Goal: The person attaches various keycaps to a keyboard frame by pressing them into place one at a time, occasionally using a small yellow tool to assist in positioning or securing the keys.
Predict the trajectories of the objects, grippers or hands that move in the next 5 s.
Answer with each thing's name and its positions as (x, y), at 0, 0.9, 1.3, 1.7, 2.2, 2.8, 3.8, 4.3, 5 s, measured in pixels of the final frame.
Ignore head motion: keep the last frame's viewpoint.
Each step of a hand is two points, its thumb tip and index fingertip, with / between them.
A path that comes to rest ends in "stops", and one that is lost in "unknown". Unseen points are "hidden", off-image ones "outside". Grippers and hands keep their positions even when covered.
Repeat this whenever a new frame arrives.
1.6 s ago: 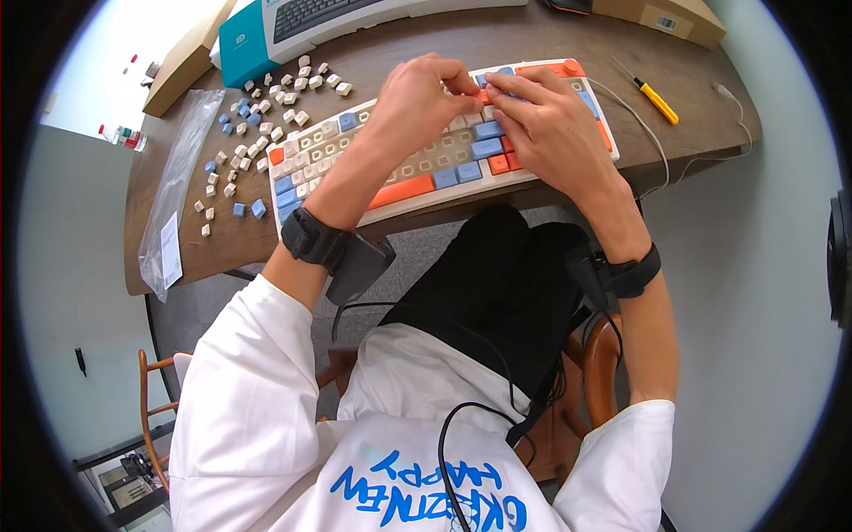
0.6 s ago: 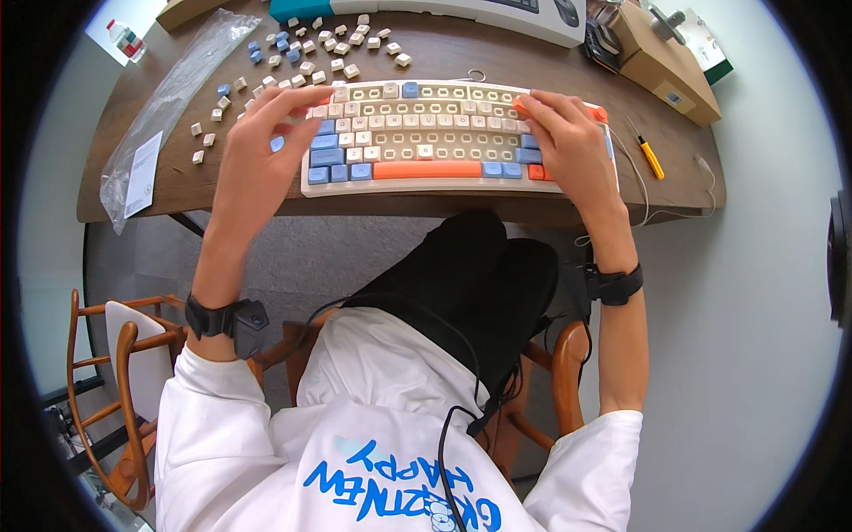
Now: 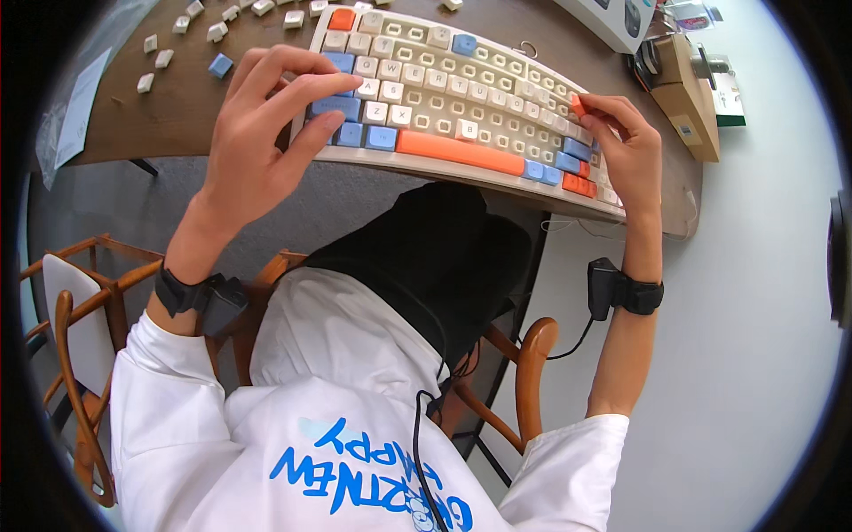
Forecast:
left hand: (326, 107)/(344, 78) (307, 105)/(334, 95) (297, 107)/(326, 96) (294, 106)/(322, 95) (300, 104)/(324, 98) (311, 104)/(335, 96) (400, 103)/(440, 89) (559, 144)/(592, 124) (558, 116)/(584, 124)
right hand: (586, 117)/(580, 98) (591, 123)/(584, 103) (590, 122)/(584, 107) (584, 120)/(584, 112) (580, 123)/(586, 118) (588, 122)/(579, 108) (601, 134)/(598, 110) (638, 172)/(641, 153) (631, 172)/(631, 158)

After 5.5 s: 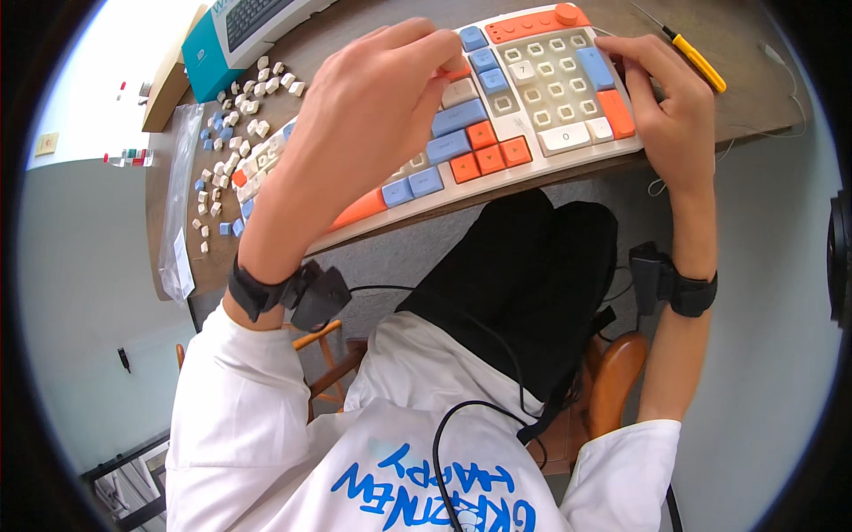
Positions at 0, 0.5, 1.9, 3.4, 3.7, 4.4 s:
long orange keycap: (455, 70) (451, 62) hidden hidden hidden (215, 249)
long blue keycap: hidden hidden (269, 229) (279, 225) (280, 225) (217, 233)
yellow screwdriver: (696, 60) (696, 60) (318, 207) (242, 238) (256, 225) (308, 216)
left hand: (437, 75)/(450, 64) (456, 65)/(450, 50) (274, 239)/(260, 228) (284, 233)/(269, 221) (284, 232)/(269, 220) (224, 237)/(214, 224)
right hand: (632, 60)/(603, 41) (634, 58)/(613, 44) (385, 184)/(344, 170) (292, 211)/(271, 207) (304, 195)/(294, 189) (378, 192)/(345, 179)

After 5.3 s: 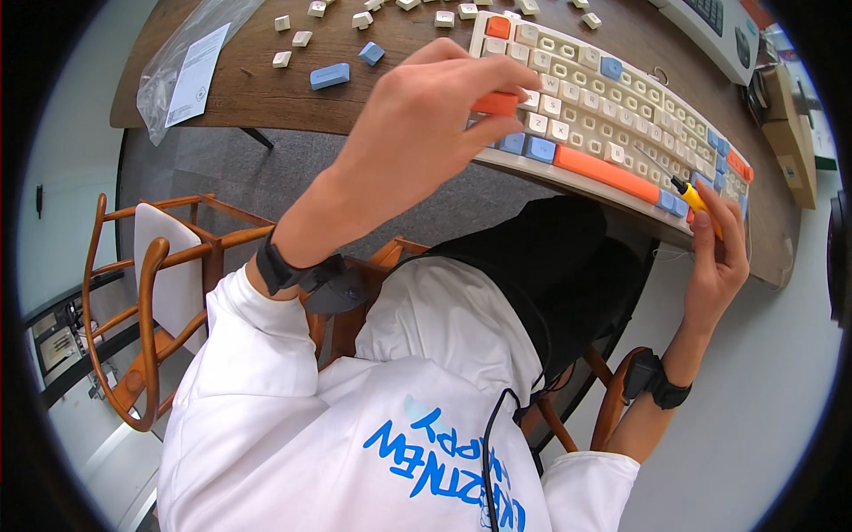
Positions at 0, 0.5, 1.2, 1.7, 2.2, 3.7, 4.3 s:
long orange keycap: (495, 102) (511, 111) (496, 110) stops
yellow screwdriver: (691, 196) (752, 212) (766, 231) stops
left hand: (504, 121)/(525, 87) (486, 110)/(506, 93) (468, 115)/(489, 94) (476, 126)/(482, 104) (483, 123)/(491, 99) (466, 120)/(468, 97) (333, 97)/(333, 61)
right hand: (697, 212)/(700, 185) (752, 225)/(754, 203) (769, 241)/(773, 236) (677, 172)/(667, 132) (535, 129)/(526, 105) (550, 151)/(515, 118) (564, 171)/(524, 128)

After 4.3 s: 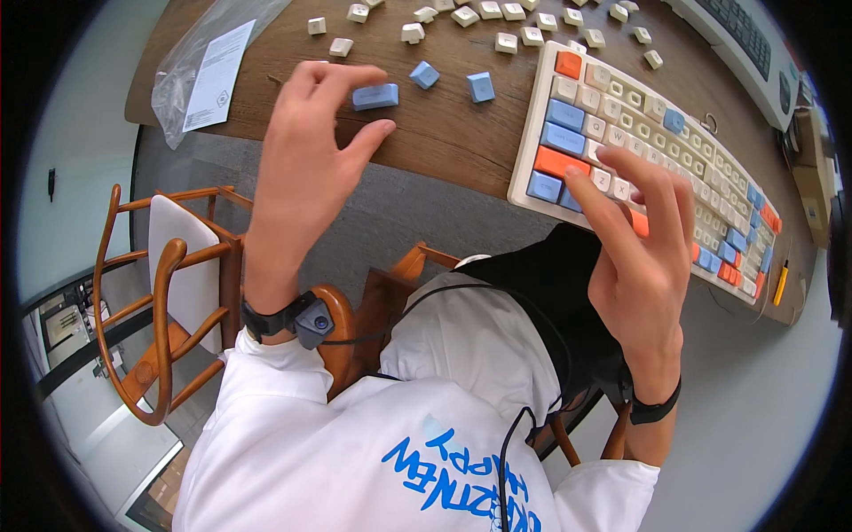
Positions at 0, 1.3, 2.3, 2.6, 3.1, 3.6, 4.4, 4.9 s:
long blue keycap: (375, 96) (766, 250) (745, 204) stops
left hand: (374, 116)/(375, 75) (586, 168)/(635, 96) (448, 88)/(477, 76) (442, 91)/(470, 80) (430, 99)/(462, 88) (453, 98)/(483, 89) (523, 179)/(567, 124) (534, 166)/(531, 121)
right hand: (615, 225)/(585, 182) (745, 249)/(756, 232) (744, 211)/(748, 197) (742, 208)/(745, 199) (753, 243)/(747, 211) (754, 254)/(752, 220) (768, 238)/(766, 220) (768, 234)/(767, 214)

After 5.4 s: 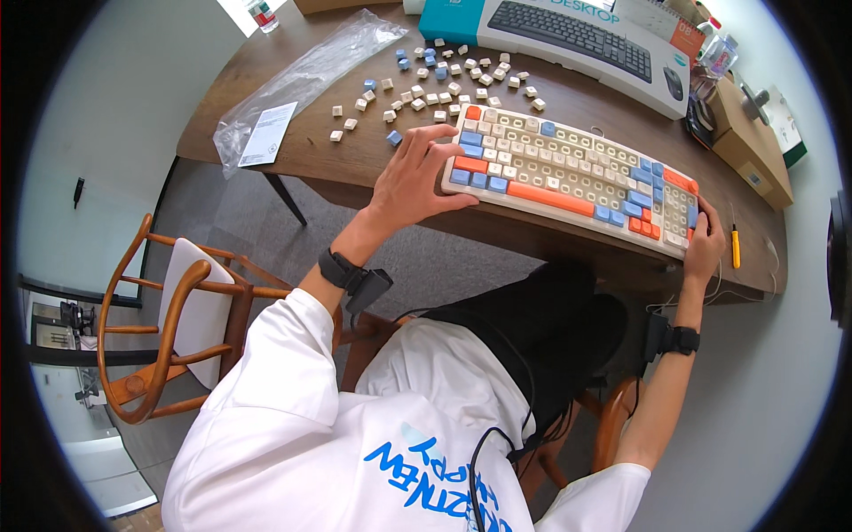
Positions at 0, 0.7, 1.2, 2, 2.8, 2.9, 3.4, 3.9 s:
left hand: (472, 197)/(458, 162) (483, 207)/(483, 158) (477, 204)/(479, 156) (415, 155)/(436, 132) (423, 160)/(421, 139) (419, 162)/(420, 137) (399, 159)/(406, 128) (394, 152)/(402, 134)

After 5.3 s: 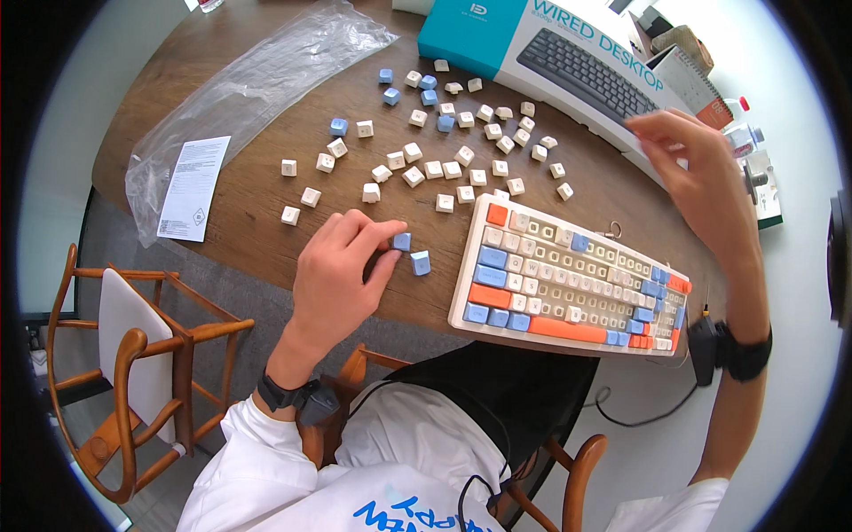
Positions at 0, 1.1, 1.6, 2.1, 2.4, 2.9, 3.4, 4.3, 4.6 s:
white keycap: (527, 109) (534, 109) (560, 150) (596, 280) (591, 284) (641, 317) (649, 336) (653, 289) (636, 280)
white keycap: (325, 162) (325, 162) (325, 162) (325, 162) (325, 162) (325, 162) (299, 149) (464, 268) (471, 276)
left hand: (390, 252)/(400, 228) (394, 254)/(398, 230) (395, 253)/(400, 233) (396, 255)/(403, 231) (394, 254)/(403, 229) (328, 192)/(326, 155) (297, 153)/(308, 110) (477, 282)/(478, 260) (486, 289)/(487, 266)
right hand: (655, 138)/(635, 123) (542, 116)/(535, 108) (564, 162)/(550, 132) (598, 288)/(592, 262) (594, 296)/(591, 274) (634, 332)/(651, 304) (639, 347)/(659, 327) (654, 294)/(659, 282) (641, 287)/(643, 276)

